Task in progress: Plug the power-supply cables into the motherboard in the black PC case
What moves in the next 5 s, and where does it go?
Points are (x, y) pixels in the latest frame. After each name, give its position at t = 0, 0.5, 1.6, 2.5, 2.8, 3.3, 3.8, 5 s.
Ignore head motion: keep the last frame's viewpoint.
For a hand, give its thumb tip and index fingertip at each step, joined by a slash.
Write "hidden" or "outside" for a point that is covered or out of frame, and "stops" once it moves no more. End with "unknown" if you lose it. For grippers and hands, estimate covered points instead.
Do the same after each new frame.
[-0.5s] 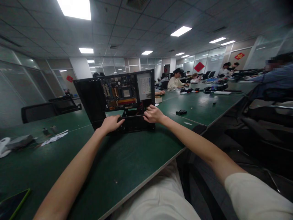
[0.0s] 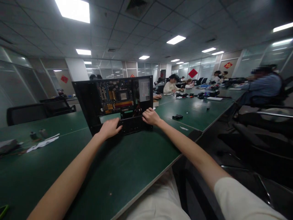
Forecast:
black PC case: (117, 106) (118, 108) (124, 111) stops
multicolored power cable bundle with connector: (138, 111) (138, 111) hidden (122, 103) (123, 116) (129, 111) stops
left hand: (122, 126)/(119, 123) (122, 129)/(119, 125) (116, 127)/(113, 126) (119, 119)/(116, 112) (121, 122)/(118, 115) (126, 121)/(126, 104) (123, 118)/(124, 106) (129, 115)/(128, 101)
right hand: (142, 117)/(144, 116) (139, 119)/(142, 119) (130, 126)/(132, 125) (126, 111)/(126, 111) (133, 123)/(135, 123) (140, 118)/(139, 119) (141, 118)/(140, 118) (126, 108)/(130, 113)

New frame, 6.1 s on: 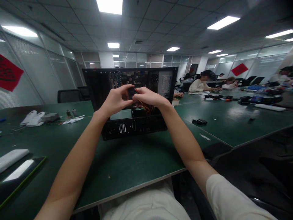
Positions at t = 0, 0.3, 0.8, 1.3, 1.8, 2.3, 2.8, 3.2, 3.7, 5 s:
left hand: (135, 101)/(135, 88) (135, 104)/(134, 89) (135, 107)/(134, 93) (134, 106)/(133, 91) (133, 103)/(133, 88) (134, 105)/(135, 90) (137, 105)/(135, 90) (137, 106)/(133, 92) (138, 106)/(135, 92) (128, 100)/(126, 89)
right hand: (132, 99)/(133, 100) (131, 100)/(132, 101) (133, 105)/(133, 105) (133, 104)/(130, 103) (132, 102)/(131, 100) (133, 104)/(131, 102) (135, 104)/(135, 103) (135, 105)/(134, 104) (137, 105)/(136, 104) (132, 95)/(125, 89)

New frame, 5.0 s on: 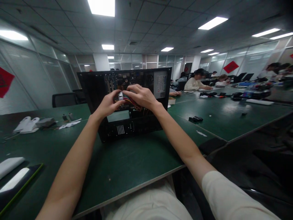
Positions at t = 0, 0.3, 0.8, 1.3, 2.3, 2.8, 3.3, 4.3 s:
multicolored power cable bundle with connector: (133, 102) (133, 105) (135, 106) (134, 107) (132, 107) (132, 107) (132, 106) (134, 111)
left hand: (126, 102)/(123, 92) (128, 104)/(127, 95) (129, 104)/(131, 95) (128, 103)/(128, 97) (128, 103)/(130, 101) (127, 102)/(130, 100) (125, 103)/(126, 101) (130, 109)/(131, 108)
right hand: (129, 97)/(122, 92) (130, 99)/(123, 95) (129, 100)/(122, 100) (129, 100)/(127, 100) (131, 100)/(130, 101) (132, 100)/(130, 100) (133, 98)/(128, 99) (139, 111)/(138, 110)

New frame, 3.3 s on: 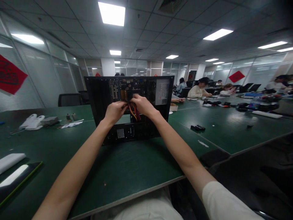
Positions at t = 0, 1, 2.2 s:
left hand: (127, 107)/(128, 105) (132, 113)/(133, 112) (132, 112)/(132, 113)
right hand: (135, 103)/(131, 103) (141, 115)/(139, 115) (140, 116)/(138, 115)

